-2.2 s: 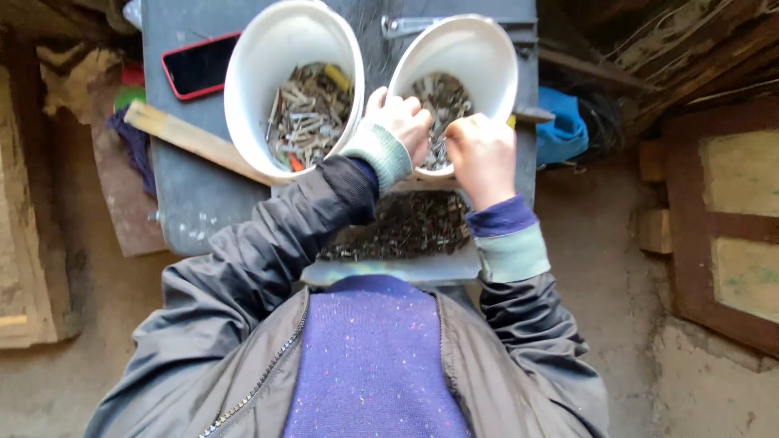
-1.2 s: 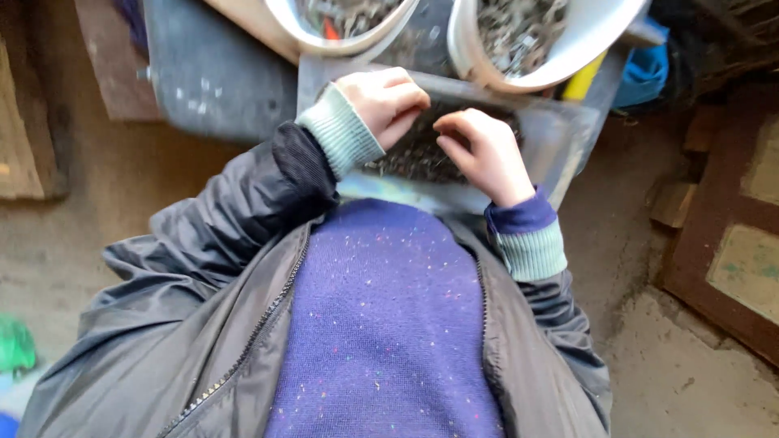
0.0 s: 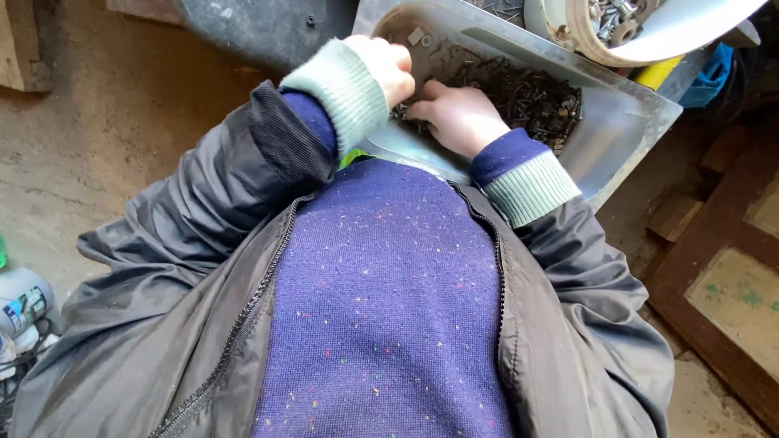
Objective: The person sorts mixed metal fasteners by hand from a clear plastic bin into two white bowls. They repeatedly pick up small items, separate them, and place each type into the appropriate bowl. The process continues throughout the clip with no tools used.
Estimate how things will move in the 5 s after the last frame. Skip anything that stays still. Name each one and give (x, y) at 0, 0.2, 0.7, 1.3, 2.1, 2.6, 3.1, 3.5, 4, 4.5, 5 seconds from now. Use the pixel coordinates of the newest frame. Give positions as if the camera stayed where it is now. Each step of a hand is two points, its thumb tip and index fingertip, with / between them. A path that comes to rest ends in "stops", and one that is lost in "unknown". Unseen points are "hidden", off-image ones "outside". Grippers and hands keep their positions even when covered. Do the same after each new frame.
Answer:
left hand: (390, 100)/(392, 83) (387, 106)/(384, 111) (466, 108)/(454, 94) (603, 7)/(594, 0) (454, 60)/(438, 62) (383, 105)/(374, 115) (385, 104)/(381, 106) (424, 114)/(426, 99) (527, 102)/(525, 94) (606, 20)/(609, 14) (460, 96)/(464, 91)
right hand: (422, 125)/(404, 116) (426, 131)/(417, 125) (472, 106)/(476, 95) (612, 19)/(635, 17) (442, 98)/(443, 87) (403, 103)/(391, 89) (479, 104)/(473, 97) (514, 106)/(503, 88) (587, 88)/(607, 47) (669, 15)/outside (489, 101)/(490, 105)

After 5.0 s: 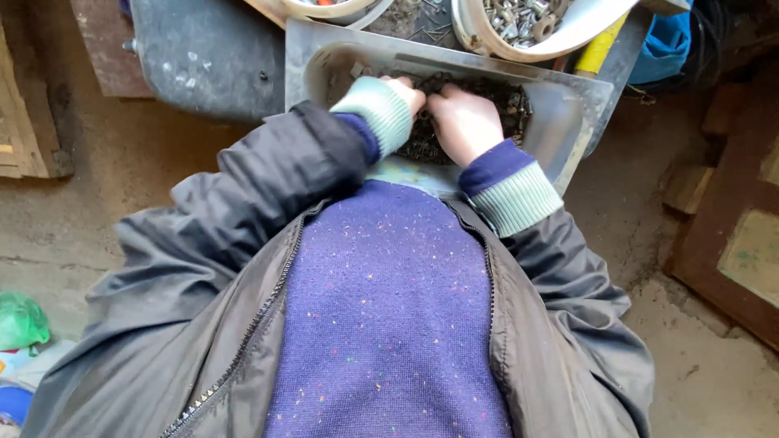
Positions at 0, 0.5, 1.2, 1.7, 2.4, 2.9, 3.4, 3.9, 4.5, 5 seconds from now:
left hand: (407, 115)/(412, 109) (418, 110)/(411, 110) (524, 32)/(515, 21) (520, 32)/(514, 24) (383, 130)/(383, 129) (374, 120)/(378, 133) (372, 136)/(376, 133) (375, 124)/(374, 124) (516, 12)/(515, 19) (533, 2)/(525, 3)
right hand: (436, 114)/(439, 117) (431, 111)/(428, 106) (536, 32)/(540, 27) (536, 31)/(541, 24) (406, 146)/(407, 139) (395, 146)/(402, 133) (392, 135)/(395, 116) (391, 128)/(399, 120) (545, 16)/(547, 18) outside/(559, 11)

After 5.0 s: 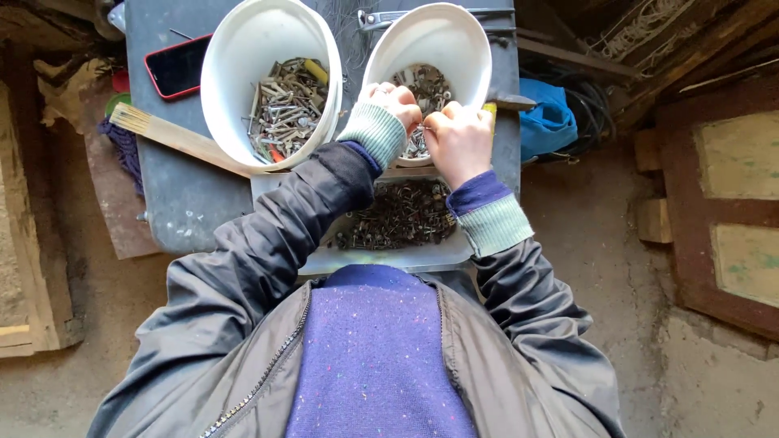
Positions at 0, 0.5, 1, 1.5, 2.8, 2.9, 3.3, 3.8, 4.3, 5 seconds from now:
left hand: (415, 127)/(411, 129) (373, 185)/(375, 184) (348, 223)/(347, 216) (344, 223)/(345, 214) (411, 131)/(402, 127) (409, 133)/(402, 127) (383, 145)/(379, 136) (349, 210)/(350, 209) (346, 216)/(348, 203) (381, 189)/(378, 183)
right hand: (425, 123)/(432, 129) (380, 209)/(377, 201) (375, 213)/(380, 213) (380, 208)/(384, 208) (422, 134)/(425, 133) (422, 134)/(427, 132) (408, 154)/(415, 148) (374, 211)/(370, 200) (369, 206)/(366, 200) (386, 184)/(387, 184)

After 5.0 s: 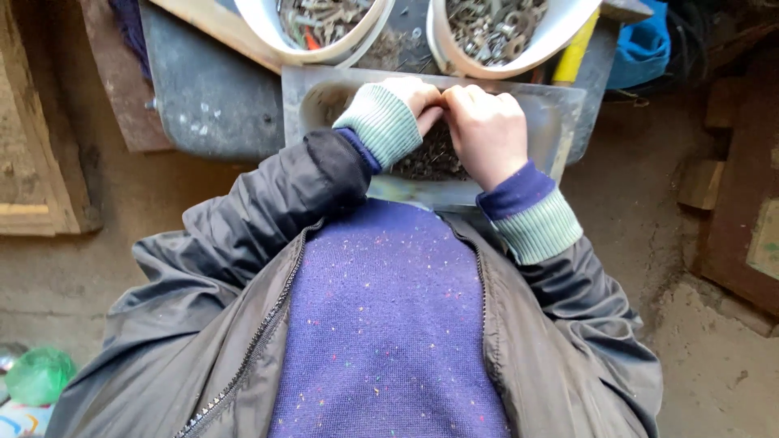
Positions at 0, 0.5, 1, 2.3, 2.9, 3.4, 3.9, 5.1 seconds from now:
left hand: (440, 112)/(436, 104) (490, 25)/(484, 30) (491, 12)/(484, 19) (394, 125)/(392, 128) (472, 64)/(471, 59) (492, 34)/(479, 35) (450, 74)/(444, 77) (389, 102)/(389, 106)
right hand: (450, 106)/(451, 106) (501, 24)/(500, 28) (507, 19)/(503, 15) (409, 122)/(407, 121) (489, 41)/(495, 47) (496, 22)/(504, 25) (479, 78)/(475, 66) (416, 109)/(412, 105)

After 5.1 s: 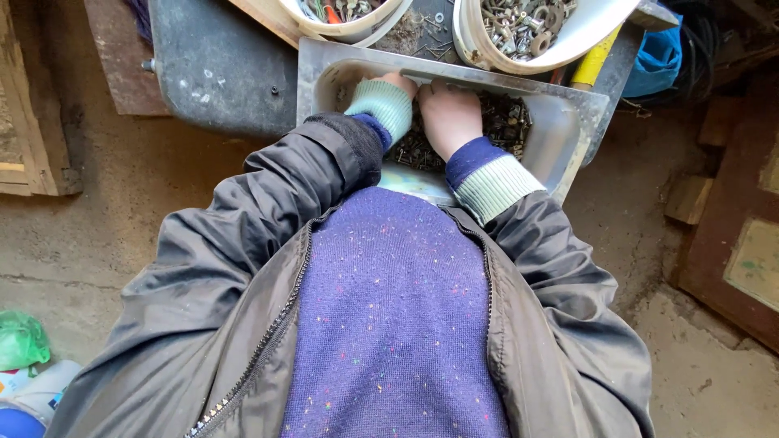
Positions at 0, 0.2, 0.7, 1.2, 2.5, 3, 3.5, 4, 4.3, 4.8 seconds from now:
left hand: (405, 91)/(404, 96) (414, 108)/(407, 102) (470, 79)/(470, 75) (524, 15)/(518, 11) (409, 104)/(403, 105) (398, 92)/(398, 92) (474, 93)/(468, 85) (520, 43)/(514, 29) (517, 38)/(510, 28) (490, 69)/(502, 50)
right hand: (433, 102)/(430, 97) (434, 107)/(437, 104) (488, 86)/(494, 83) (539, 33)/(545, 32) (439, 106)/(436, 102) (437, 90)/(433, 90) (492, 81)/(494, 84) (546, 39)/(550, 40) (540, 38)/(546, 36) (504, 75)/(508, 62)

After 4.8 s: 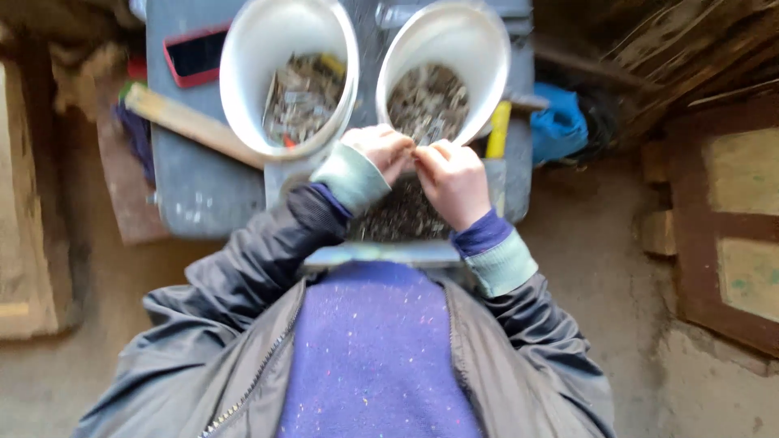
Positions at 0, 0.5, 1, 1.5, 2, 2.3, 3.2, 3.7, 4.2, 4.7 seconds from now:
long rusty nail: hidden hidden hidden hidden hidden hidden hidden hidden (377, 182) (299, 110)
left hand: (405, 161)/(410, 148) (346, 202)/(349, 187) (358, 185)/(357, 187) (377, 198)/(378, 197) (431, 127)/(439, 114) (425, 128)/(433, 111) (361, 213)/(368, 199) (383, 202)/(377, 197) (360, 182)/(353, 181) (284, 117)/(277, 116)
right hand: (416, 163)/(415, 154) (379, 200)/(369, 194) (386, 200)/(378, 196) (385, 200)/(383, 188) (445, 130)/(450, 130) (443, 128)/(452, 122) (393, 199)/(388, 194) (393, 204)/(385, 193) (393, 184)/(394, 181) (314, 98)/(318, 104)

